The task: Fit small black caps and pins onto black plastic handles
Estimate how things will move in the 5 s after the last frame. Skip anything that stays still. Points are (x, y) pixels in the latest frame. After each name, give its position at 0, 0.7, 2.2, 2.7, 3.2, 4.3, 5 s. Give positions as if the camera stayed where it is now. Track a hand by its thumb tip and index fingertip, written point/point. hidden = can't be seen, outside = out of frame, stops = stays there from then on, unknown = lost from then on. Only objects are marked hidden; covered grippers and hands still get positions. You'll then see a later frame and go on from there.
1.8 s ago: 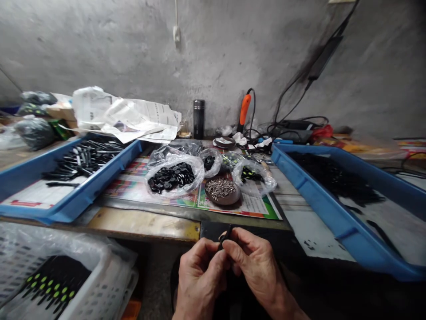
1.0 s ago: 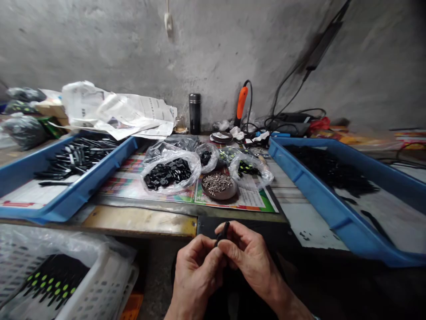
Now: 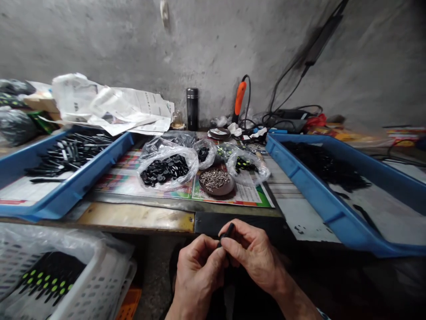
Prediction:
black plastic handle assembly: (224, 238) (223, 237) hidden hidden (224, 214) (235, 236) (236, 239)
black plastic piece with green dot: hidden hidden hidden hidden (258, 186) (243, 239) hidden
right hand: (219, 239)/(221, 242) (219, 237)/(219, 241) (250, 174)/(247, 178) (243, 170)/(238, 170) (246, 183)/(242, 185) (235, 240)/(241, 241) (238, 241)/(248, 229)

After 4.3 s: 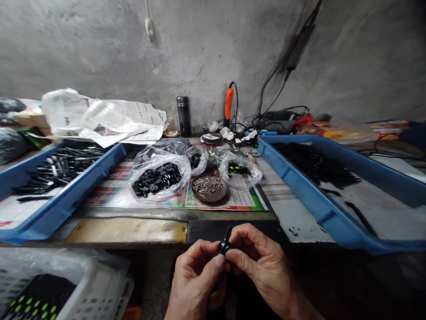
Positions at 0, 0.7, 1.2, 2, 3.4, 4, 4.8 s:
black plastic handle assembly: (225, 244) (226, 248) (227, 247) (224, 235) (217, 242) (210, 242) (209, 239)
left hand: (226, 254)/(222, 252) (226, 258)/(223, 264) (218, 255)/(223, 257) (228, 246)/(223, 242) (221, 251)/(218, 250) (212, 251)/(212, 249) (213, 250)/(211, 248)
right hand: (224, 250)/(231, 250) (228, 249)/(238, 236) (232, 234)/(235, 239) (238, 239)/(227, 242) (222, 235)/(224, 207) (213, 236)/(217, 209) (211, 242)/(218, 253)

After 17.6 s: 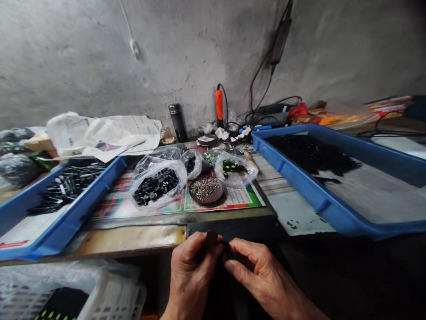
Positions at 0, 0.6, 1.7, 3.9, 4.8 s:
small black plastic cap: (211, 238) (212, 239) (223, 245) hidden hidden
left hand: (221, 244)/(222, 243) (216, 247)/(223, 247) (223, 255)/(225, 262) unknown
right hand: (225, 258)/(231, 270) (219, 264)/(228, 277) (220, 259)/(217, 251) unknown

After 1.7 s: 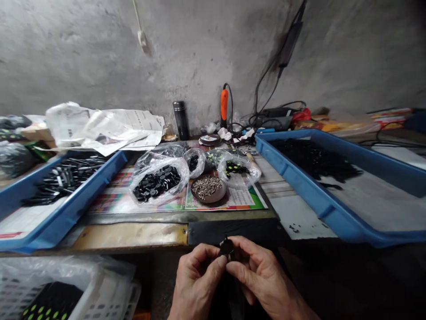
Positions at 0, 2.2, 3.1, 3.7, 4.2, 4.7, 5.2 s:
long black plastic handle: (229, 256) hidden hidden hidden hidden (167, 239) (203, 246)
small black plastic cap: (226, 246) hidden hidden hidden hidden (169, 233) (204, 242)
round-headed black plastic piece: hidden hidden hidden hidden hidden (187, 206) (222, 228)

